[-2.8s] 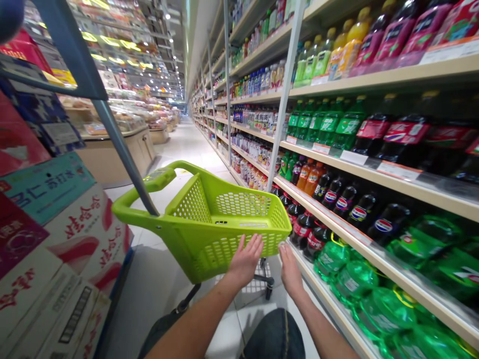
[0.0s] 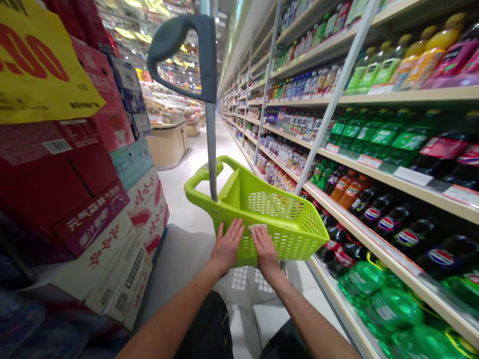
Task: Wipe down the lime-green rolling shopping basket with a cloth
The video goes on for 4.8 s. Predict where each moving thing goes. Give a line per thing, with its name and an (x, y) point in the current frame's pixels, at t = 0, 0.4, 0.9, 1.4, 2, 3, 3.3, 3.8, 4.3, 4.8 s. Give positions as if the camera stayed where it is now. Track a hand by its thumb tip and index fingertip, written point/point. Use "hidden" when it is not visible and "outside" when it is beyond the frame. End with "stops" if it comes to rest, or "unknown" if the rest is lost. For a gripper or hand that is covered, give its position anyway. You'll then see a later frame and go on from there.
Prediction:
small white cloth: (257, 229) (246, 226) (236, 230) (220, 225) (231, 203) (279, 218) (324, 230) (311, 226) (282, 217) (264, 212)
left hand: (235, 243)/(244, 226) (223, 244)/(232, 227) (208, 246)/(217, 226) (194, 240)/(201, 218) (211, 227)/(215, 208) (253, 232)/(259, 216) (253, 234)/(258, 215) (255, 235)/(258, 216) (250, 231)/(260, 219) (242, 230)/(250, 215)
right hand: (260, 245)/(251, 232) (250, 242)/(239, 231) (238, 241)/(228, 231) (217, 241)/(209, 232) (230, 220)/(223, 207) (283, 237)/(274, 221) (322, 243)/(317, 227) (312, 242)/(305, 225) (288, 235)/(278, 218) (272, 229)/(262, 214)

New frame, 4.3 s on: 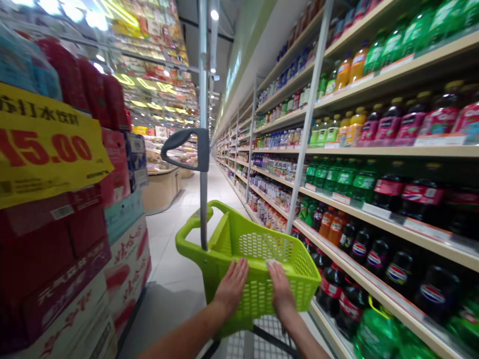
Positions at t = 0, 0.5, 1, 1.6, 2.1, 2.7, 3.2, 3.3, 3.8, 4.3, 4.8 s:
lime-green rolling shopping basket: (251, 267) (249, 261) (252, 260) (252, 260) (251, 261) (252, 261) (251, 261) (252, 262) (256, 261) stops
small white cloth: (273, 264) (254, 260) (254, 254) (221, 281) (211, 280) (219, 208) (219, 204) (224, 193) (229, 193) (226, 212) (223, 236)
left hand: (241, 286)/(251, 268) (232, 285)/(240, 265) (226, 277)/(233, 256) (202, 267)/(209, 244) (198, 269)/(204, 244) (202, 268)/(207, 245) (209, 268)/(215, 246) (210, 268)/(217, 247) (210, 262)/(215, 239) stops
right hand: (281, 286)/(269, 266) (264, 281)/(253, 263) (259, 276)/(249, 256) (224, 294)/(214, 283) (218, 292)/(208, 281) (226, 230)/(217, 215) (228, 221)/(215, 213) (232, 212)/(218, 204) (238, 214)/(224, 205) (237, 228)/(223, 220) (231, 247)/(219, 240)

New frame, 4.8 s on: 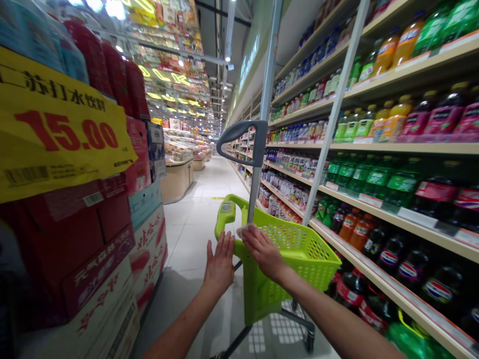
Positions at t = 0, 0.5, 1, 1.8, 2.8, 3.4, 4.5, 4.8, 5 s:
lime-green rolling shopping basket: (275, 257) (273, 257) (276, 251) (277, 251) (272, 244) (257, 247) (255, 246) (252, 245) (250, 245)
small white cloth: (244, 231) (256, 242) (279, 245) (270, 244) (271, 243) (285, 248) (267, 247) (231, 229) (265, 252)
left hand: (229, 261)/(233, 237) (229, 262)/(233, 238) (233, 262)/(237, 239) (236, 266)/(241, 244) (259, 265)/(260, 243) (261, 256)/(265, 246) (259, 253)/(266, 242) (235, 238)/(238, 229) (258, 251)/(265, 243)
right hand: (253, 243)/(240, 236) (265, 258)/(253, 244) (278, 266)/(270, 244) (273, 268)/(267, 248) (277, 266)/(271, 246) (291, 263)/(280, 244) unknown

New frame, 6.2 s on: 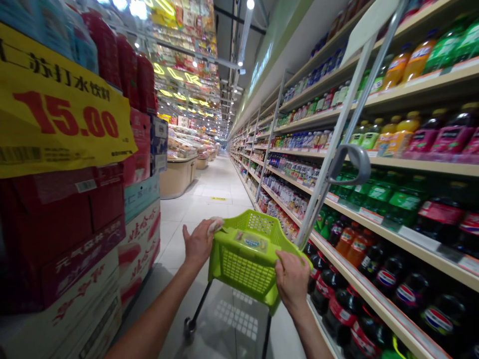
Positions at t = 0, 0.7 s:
small white cloth: (216, 224) (225, 231)

